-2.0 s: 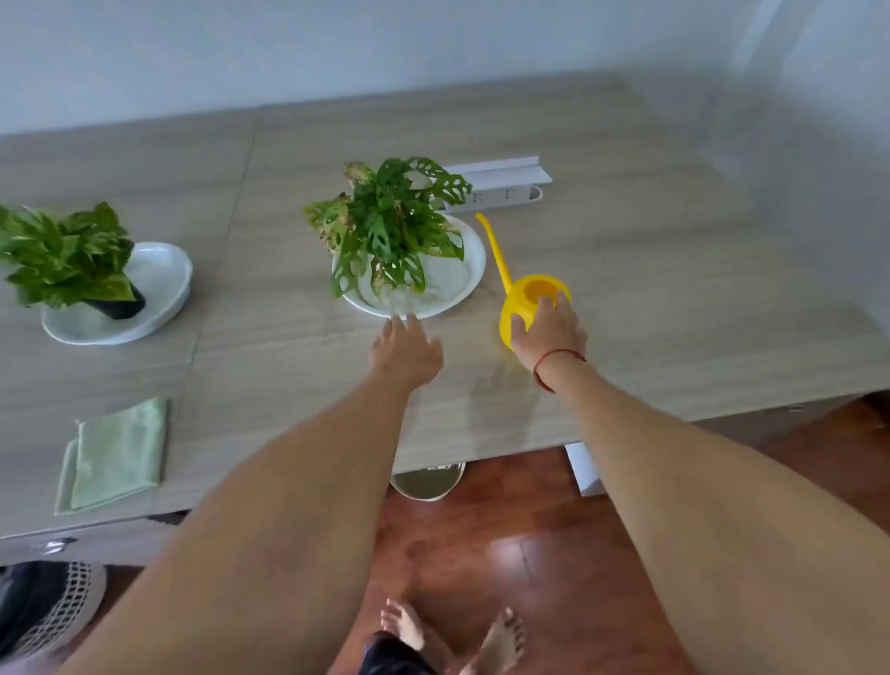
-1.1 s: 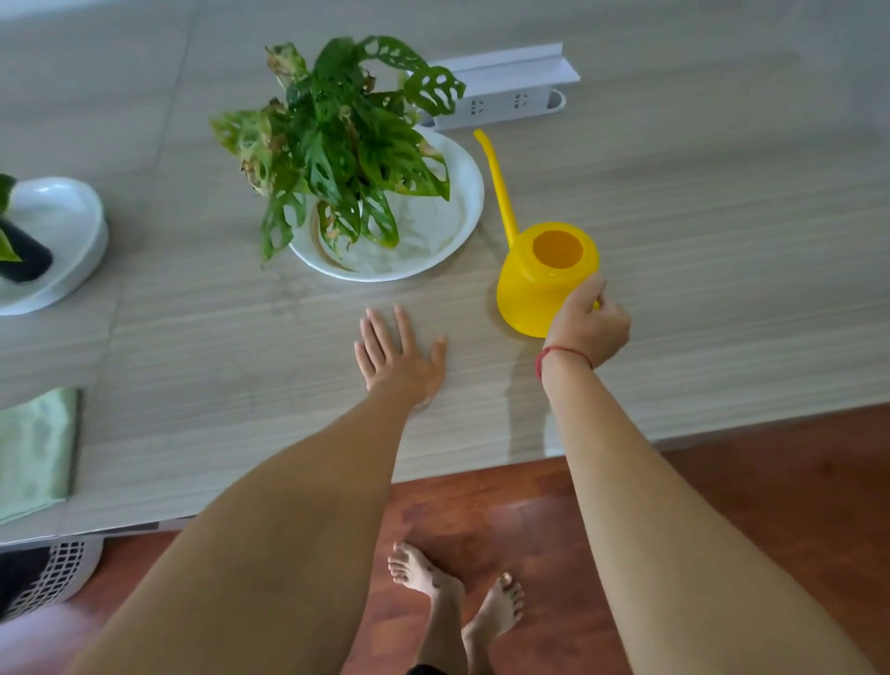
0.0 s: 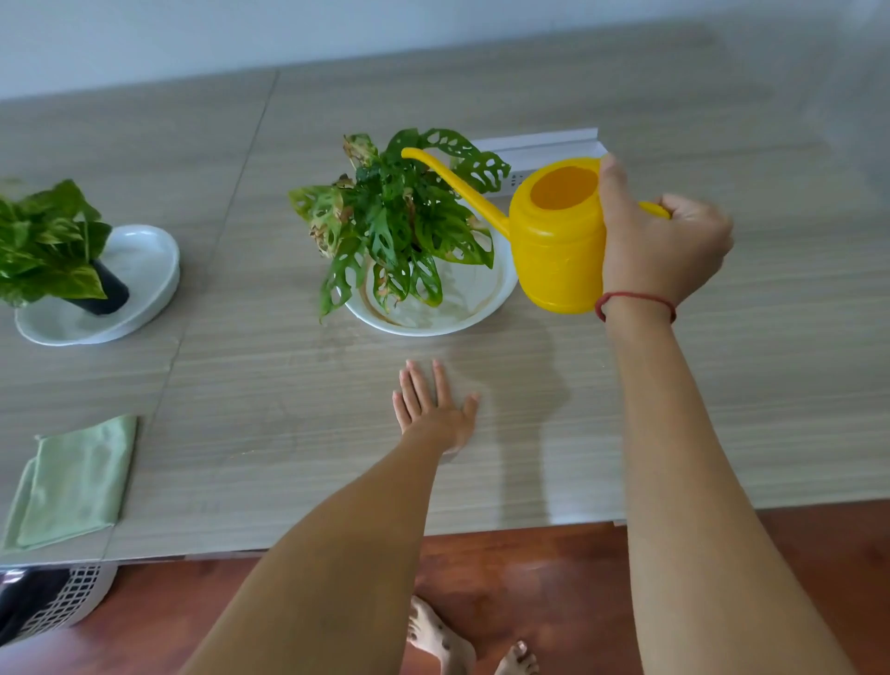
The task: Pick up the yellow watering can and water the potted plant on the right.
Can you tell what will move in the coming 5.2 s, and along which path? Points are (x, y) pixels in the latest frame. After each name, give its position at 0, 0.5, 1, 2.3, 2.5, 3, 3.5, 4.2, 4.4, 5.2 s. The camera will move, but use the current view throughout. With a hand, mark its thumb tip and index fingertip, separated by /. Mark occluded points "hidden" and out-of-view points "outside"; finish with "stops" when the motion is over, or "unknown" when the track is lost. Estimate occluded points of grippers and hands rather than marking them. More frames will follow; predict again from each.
yellow watering can: (562, 237) (559, 201) (570, 194) (551, 185) (559, 186) (566, 204) (597, 216) (572, 211) (587, 214) (538, 203)
right hand: (609, 154)/(649, 239) (604, 99)/(655, 189) (616, 87)/(671, 179) (607, 75)/(645, 173) (617, 75)/(645, 160) (619, 99)/(648, 186) (654, 119)/(698, 207) (625, 107)/(671, 197) (646, 112)/(677, 200) (580, 98)/(630, 186)

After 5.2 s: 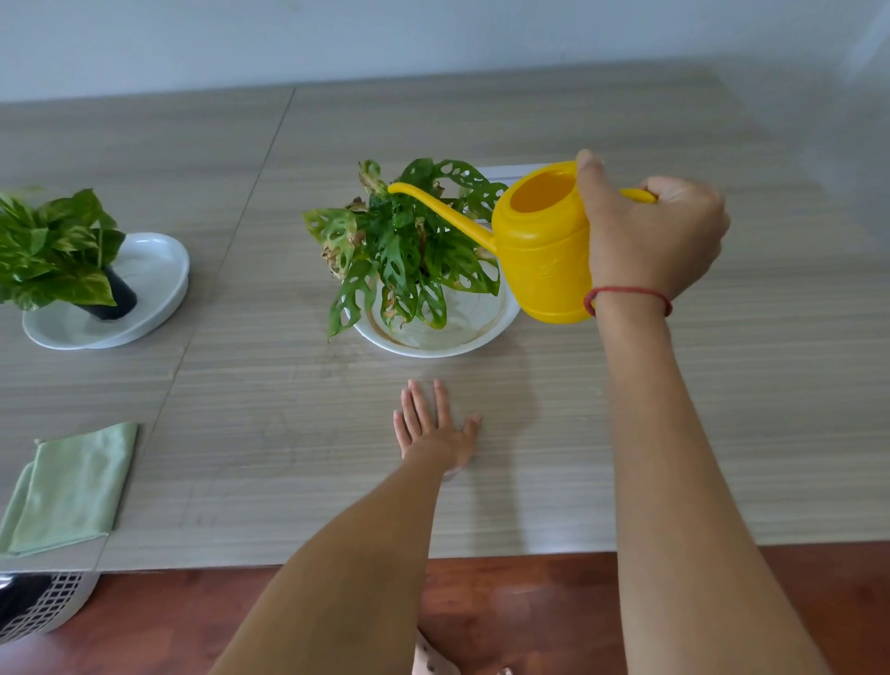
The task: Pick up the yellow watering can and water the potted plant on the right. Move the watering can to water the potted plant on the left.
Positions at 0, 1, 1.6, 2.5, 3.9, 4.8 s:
yellow watering can: (548, 244) (552, 215) (573, 239) (559, 241) (194, 215) (100, 214)
left hand: (475, 413)/(434, 380) (475, 413)/(434, 380) (476, 414)/(434, 381) (476, 414)/(435, 382) (214, 348)/(192, 345) (200, 374)/(165, 368)
right hand: (592, 150)/(636, 235) (612, 115)/(648, 204) (634, 146)/(670, 229) (606, 141)/(655, 225) (219, 129)/(264, 182) (94, 145)/(142, 181)

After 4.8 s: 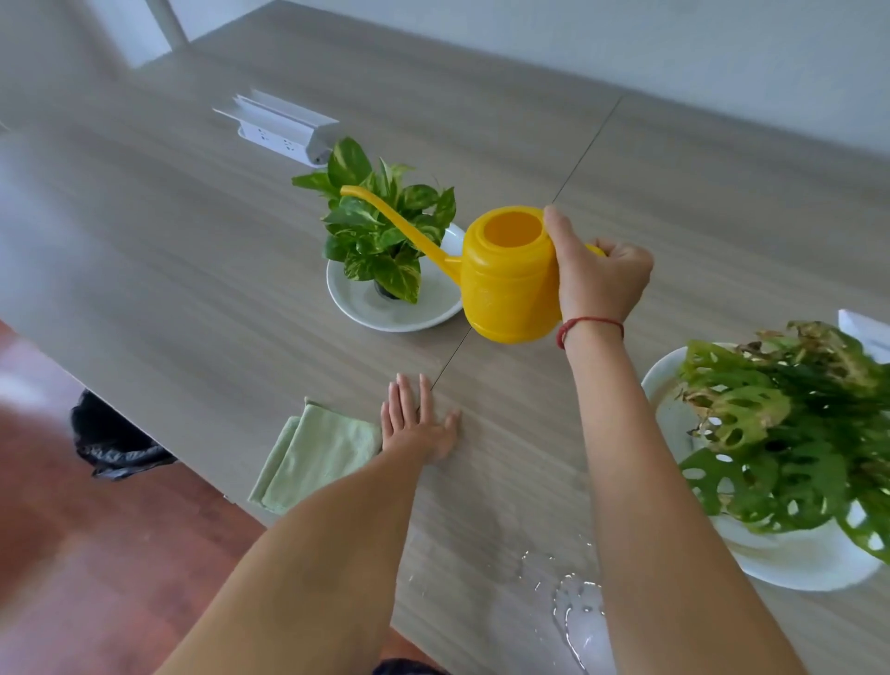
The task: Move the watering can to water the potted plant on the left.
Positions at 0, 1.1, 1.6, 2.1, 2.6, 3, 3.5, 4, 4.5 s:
yellow watering can: (513, 276) (536, 239) (535, 224) (547, 227) (544, 223) (564, 221) (572, 229) (557, 231) (571, 244)
right hand: (552, 203)/(583, 265) (565, 141)/(613, 201) (572, 122)/(599, 190) (583, 128)/(610, 180) (582, 120)/(608, 173) (608, 123)/(646, 190) (607, 134)/(649, 190) (600, 136)/(639, 199) (606, 147)/(640, 207)

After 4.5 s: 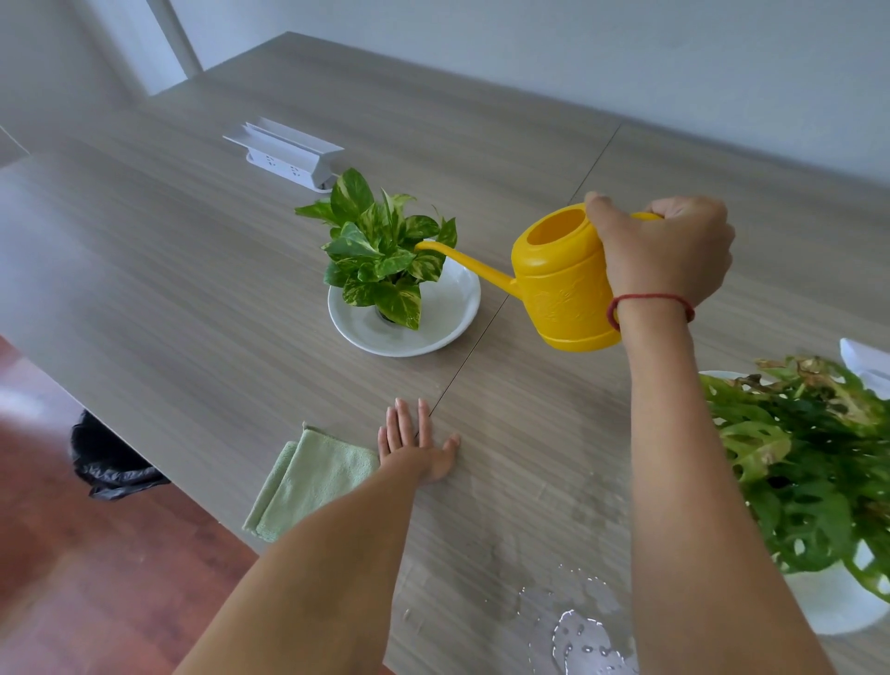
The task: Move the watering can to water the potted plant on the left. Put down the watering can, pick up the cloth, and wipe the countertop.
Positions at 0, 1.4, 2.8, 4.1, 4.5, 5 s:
yellow watering can: (566, 278) (564, 267) (544, 272) outside outside outside
left hand: (455, 435)/(420, 402) (455, 436)/(419, 403) (456, 435)/(420, 402) outside/(742, 637) outside outside
right hand: (600, 186)/(633, 244) (605, 175)/(643, 239) (597, 200)/(626, 258) outside outside outside

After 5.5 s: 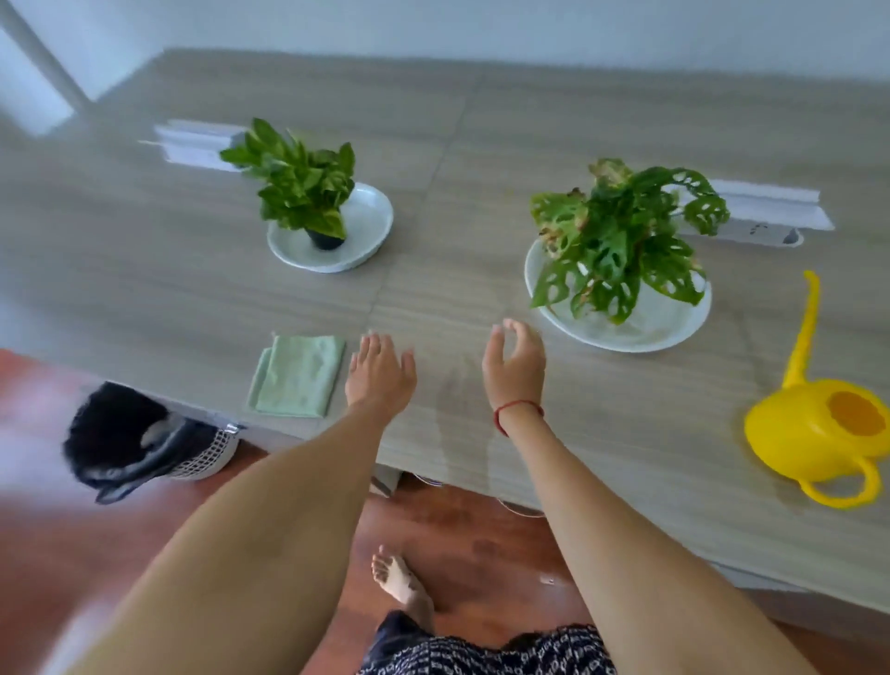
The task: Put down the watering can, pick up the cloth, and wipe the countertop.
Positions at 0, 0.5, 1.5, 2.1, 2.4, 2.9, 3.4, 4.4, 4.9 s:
folded light green cloth: (298, 376) (310, 380) (405, 398) (415, 420) (444, 380) (493, 427) (450, 424) (567, 429) (490, 401)
left hand: (404, 350)/(381, 335) (270, 357)/(260, 362) (330, 342)/(324, 317) (332, 336)/(326, 314) (332, 337)/(325, 314) (388, 342)/(380, 318) (384, 344)/(380, 318) (434, 370)/(434, 342) (353, 329)/(353, 311)
right hand: (498, 327)/(502, 325) (315, 366)/(333, 367) (372, 380)/(394, 357) (367, 409)/(399, 376) (402, 365)/(431, 343) (461, 413)/(482, 388) (417, 420)/(431, 393) (532, 409)/(562, 389) (459, 383)/(479, 361)

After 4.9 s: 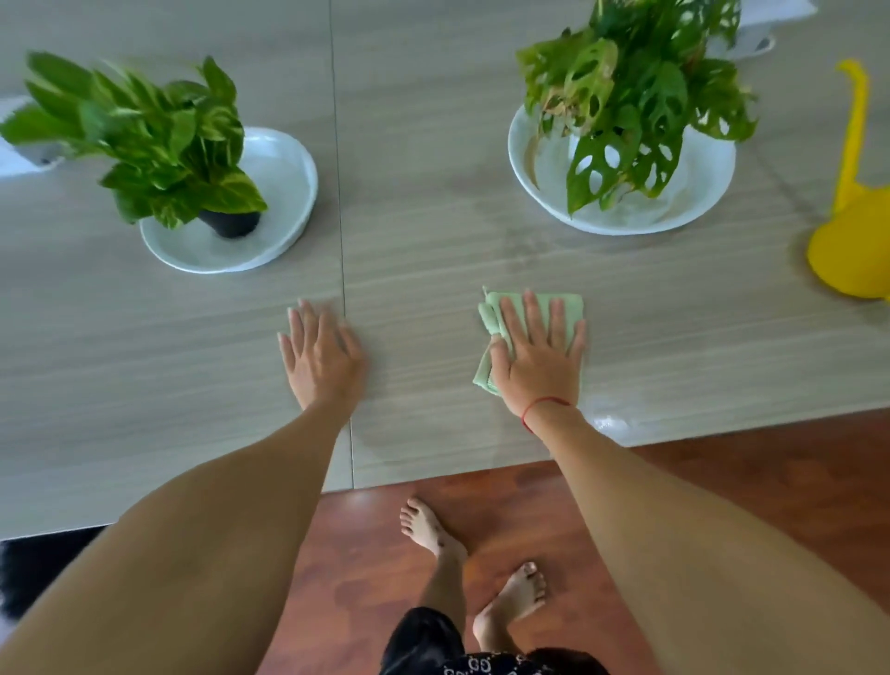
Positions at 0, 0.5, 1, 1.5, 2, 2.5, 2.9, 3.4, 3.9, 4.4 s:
folded light green cloth: (531, 344) (376, 316) (388, 273) (395, 261) (370, 313) (309, 345) (356, 288) (384, 332) (371, 306) (396, 255)
left hand: (336, 326)/(321, 303) (277, 310)/(261, 285) (277, 312)/(263, 286) (274, 311)/(260, 284) (211, 325)/(189, 303) (200, 335)/(181, 314) (210, 337)/(182, 319) (252, 349)/(222, 326) (288, 280)/(296, 284) (315, 276)/(310, 254)
right hand: (501, 340)/(507, 304) (334, 323)/(341, 295) (354, 276)/(359, 239) (362, 261)/(364, 227) (347, 328)/(332, 296) (281, 369)/(260, 336) (323, 294)/(321, 255) (359, 349)/(345, 312) (348, 326)/(330, 295) (362, 262)/(362, 223)

